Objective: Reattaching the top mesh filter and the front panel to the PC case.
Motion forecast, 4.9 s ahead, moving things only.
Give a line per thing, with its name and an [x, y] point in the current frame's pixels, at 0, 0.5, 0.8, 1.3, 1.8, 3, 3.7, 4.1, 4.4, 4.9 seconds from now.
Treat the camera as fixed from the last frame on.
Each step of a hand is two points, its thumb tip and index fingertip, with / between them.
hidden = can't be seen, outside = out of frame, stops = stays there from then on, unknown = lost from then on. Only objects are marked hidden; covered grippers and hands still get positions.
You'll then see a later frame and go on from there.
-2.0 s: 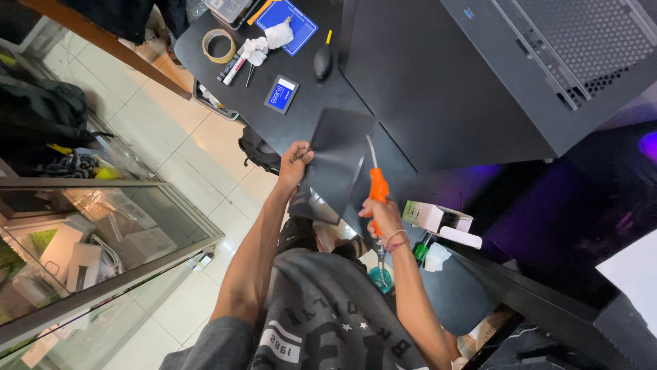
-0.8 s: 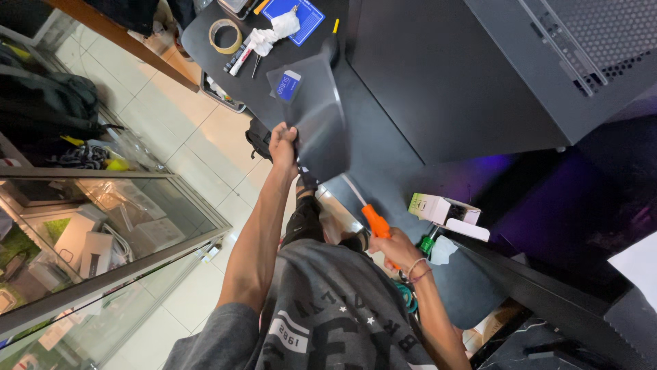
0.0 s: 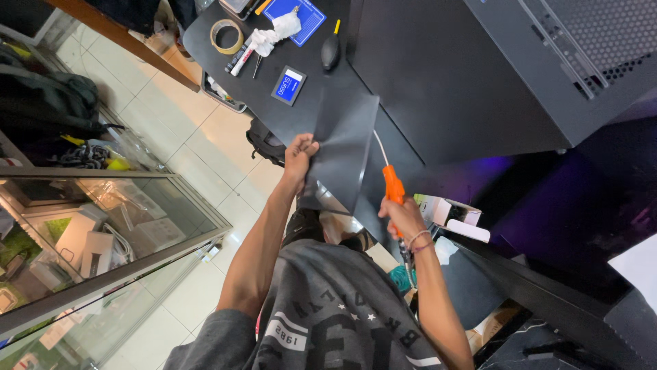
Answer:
black mesh dust filter: [341, 150] [349, 152] [340, 136] [334, 129] [335, 149] [340, 150] [338, 155] [321, 128] [299, 108] [289, 111]
orange air blow gun: [393, 187] [372, 197] [378, 219] [388, 215] [391, 214] [385, 220] [384, 209] [376, 198] [358, 194] [332, 151]
left hand: [318, 144]/[314, 138] [323, 143]/[321, 138] [313, 133]/[311, 128] [330, 141]/[330, 149] [331, 179]/[334, 174] [363, 183]/[368, 160] [342, 140]/[348, 135] [288, 119]/[291, 110] [268, 118]/[264, 99] [249, 107]/[245, 85]
right hand: [381, 211]/[383, 210] [365, 223]/[367, 222] [371, 241]/[373, 243] [382, 240]/[380, 238] [383, 236]/[383, 236] [374, 239]/[375, 243] [370, 227]/[372, 227] [358, 213]/[361, 211] [341, 212]/[343, 217] [317, 164]/[325, 190]

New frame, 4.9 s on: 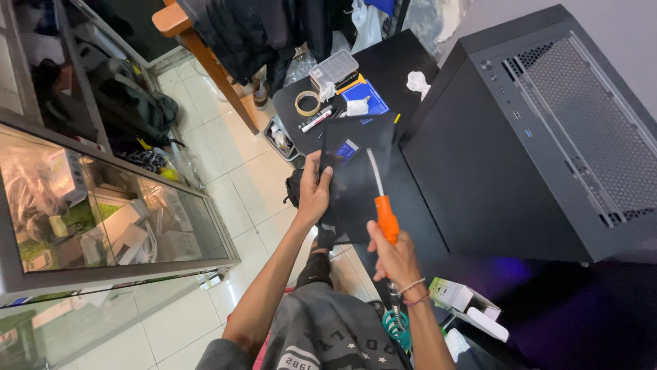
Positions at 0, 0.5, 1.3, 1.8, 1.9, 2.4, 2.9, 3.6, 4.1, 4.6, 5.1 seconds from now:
black mesh dust filter: [357, 177] [367, 171] [370, 173] [368, 162] [370, 159] [371, 156] [373, 152] [370, 151] [363, 143] [351, 118] [364, 138]
orange air blow gun: [386, 218] [374, 224] [407, 229] [386, 240] [385, 242] [403, 237] [387, 245] [377, 247] [395, 249] [383, 258] [378, 263]
left hand: [327, 165]/[331, 149] [339, 163]/[344, 147] [339, 156]/[347, 144] [337, 150]/[343, 135] [336, 149]/[342, 133] [338, 149]/[344, 133] [341, 143]/[347, 128] [334, 140]/[344, 126] [323, 136]/[331, 121] [324, 136]/[318, 117] [328, 126]/[334, 122]
right hand: [371, 225]/[369, 249] [359, 231]/[361, 255] [390, 235]/[382, 251] [371, 251]/[371, 261] [371, 256]/[370, 269] [383, 246]/[385, 247] [373, 262]/[370, 273] [367, 267]/[364, 271] [382, 266]/[376, 267] [373, 277]/[370, 274] [369, 274]/[372, 286]

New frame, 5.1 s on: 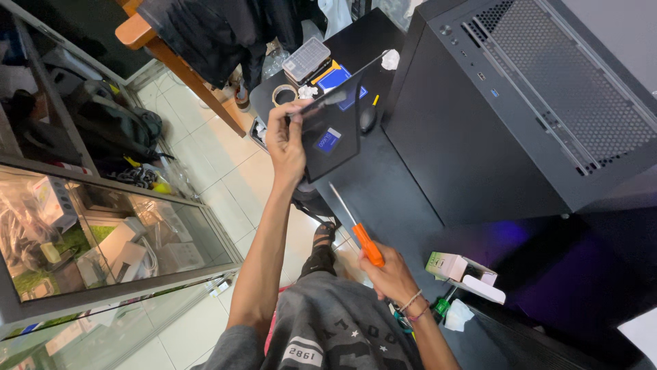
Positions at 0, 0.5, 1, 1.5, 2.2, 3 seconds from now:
black mesh dust filter: [332, 121] [325, 108] [323, 102] [335, 129] [350, 148] [348, 148]
orange air blow gun: [368, 245] [387, 235] [371, 235] [381, 218] [366, 216] [395, 226]
left hand: [294, 115]/[299, 110] [282, 110]/[276, 101] [287, 115]/[283, 107] [300, 126]/[298, 118] [322, 141]/[323, 126] [321, 149]/[318, 131]
right hand: [360, 257]/[364, 268] [377, 253]/[372, 256] [360, 251]/[355, 247] [366, 235]/[365, 231] [353, 235]/[350, 234] [378, 243]/[378, 239]

